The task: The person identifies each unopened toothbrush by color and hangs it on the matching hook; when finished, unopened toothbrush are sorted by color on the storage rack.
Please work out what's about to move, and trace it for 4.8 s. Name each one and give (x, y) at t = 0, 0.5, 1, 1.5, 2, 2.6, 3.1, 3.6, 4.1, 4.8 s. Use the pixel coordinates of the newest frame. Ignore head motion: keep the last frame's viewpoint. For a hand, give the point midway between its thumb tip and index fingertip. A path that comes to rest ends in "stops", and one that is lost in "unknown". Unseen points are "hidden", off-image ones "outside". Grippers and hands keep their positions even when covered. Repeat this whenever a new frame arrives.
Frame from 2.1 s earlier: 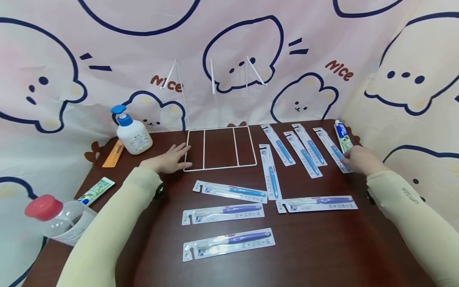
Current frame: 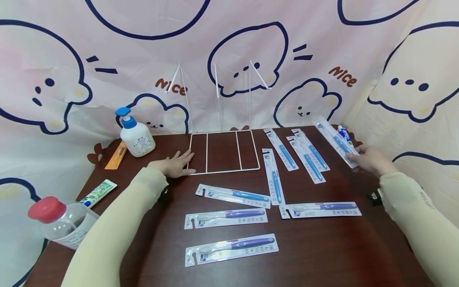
packaged blue toothbrush: (337, 143) (319, 117) (285, 130) (275, 119) (265, 109) (257, 99) (254, 92) (254, 90) (249, 88) (249, 88)
right hand: (342, 155) (315, 144) (284, 160) (272, 149) (263, 135) (252, 124) (251, 117) (251, 117) (262, 122) (309, 153)

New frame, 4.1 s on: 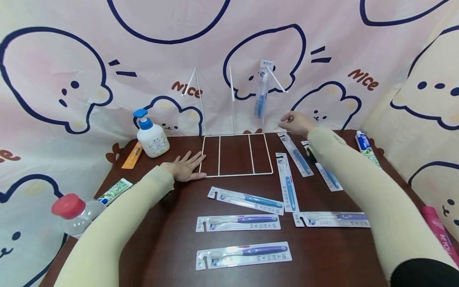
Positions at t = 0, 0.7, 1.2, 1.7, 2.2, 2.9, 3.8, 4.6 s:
packaged blue toothbrush: hidden (327, 155) (330, 155) (333, 144) (313, 131) (292, 124) (276, 105) (271, 98)
right hand: (277, 125) (325, 158) (328, 158) (327, 150) (308, 142) (286, 135) (268, 110) (264, 106)

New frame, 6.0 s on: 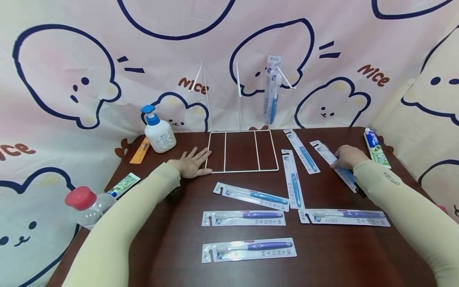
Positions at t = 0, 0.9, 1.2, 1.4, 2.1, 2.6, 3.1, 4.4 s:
packaged blue toothbrush: (335, 165) (341, 133) (317, 127) (306, 124) (290, 110) (281, 99) (279, 97) (272, 98)
right hand: (329, 163) (330, 133) (306, 129) (295, 126) (282, 110) (274, 98) (273, 97) (299, 150)

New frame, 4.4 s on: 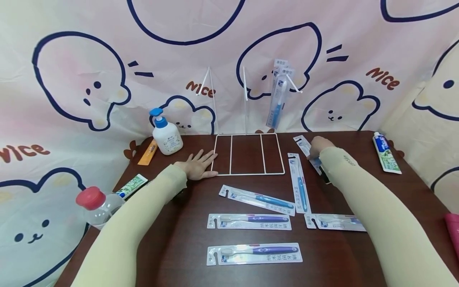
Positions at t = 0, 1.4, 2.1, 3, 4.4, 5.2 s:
packaged blue toothbrush: (310, 155) (308, 131) (295, 121) (285, 105) (281, 106) (281, 106)
packaged blue toothbrush: (299, 183) (299, 183) (299, 183) (299, 183) (312, 178) (327, 139)
right hand: (306, 153) (297, 130) (285, 118) (278, 103) (302, 175) (316, 135)

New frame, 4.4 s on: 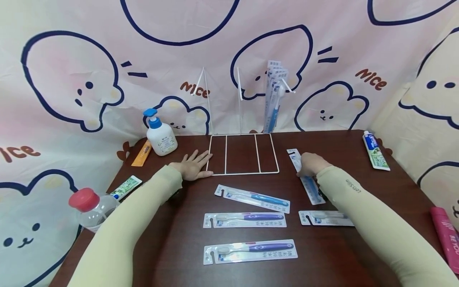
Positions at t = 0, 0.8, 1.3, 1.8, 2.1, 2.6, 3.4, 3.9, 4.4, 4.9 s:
packaged blue toothbrush: (306, 176) (320, 137) (299, 125) (290, 119) (284, 110) (282, 108) (278, 108) stops
packaged blue toothbrush: (252, 199) (252, 199) (252, 199) (252, 199) (252, 199) (252, 199) (252, 199) (252, 197) (259, 170) (290, 126)
right hand: (296, 173) (309, 134) (288, 124) (279, 116) (276, 108) (277, 113) (249, 192) (244, 196) (252, 173) (280, 123)

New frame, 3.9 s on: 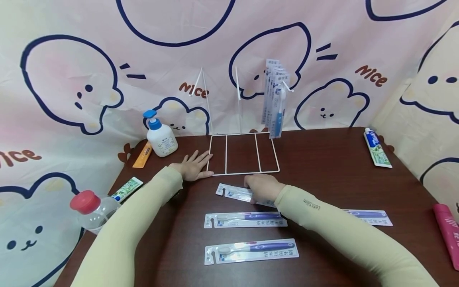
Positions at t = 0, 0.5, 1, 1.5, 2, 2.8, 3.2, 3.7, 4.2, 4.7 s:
packaged blue toothbrush: (252, 197) (258, 170) (288, 125) (290, 118) (287, 109) (282, 113) stops
right hand: (244, 196) (252, 173) (279, 123) (281, 116) (280, 108) (277, 124) (281, 128) (250, 193) (239, 219) (240, 212)

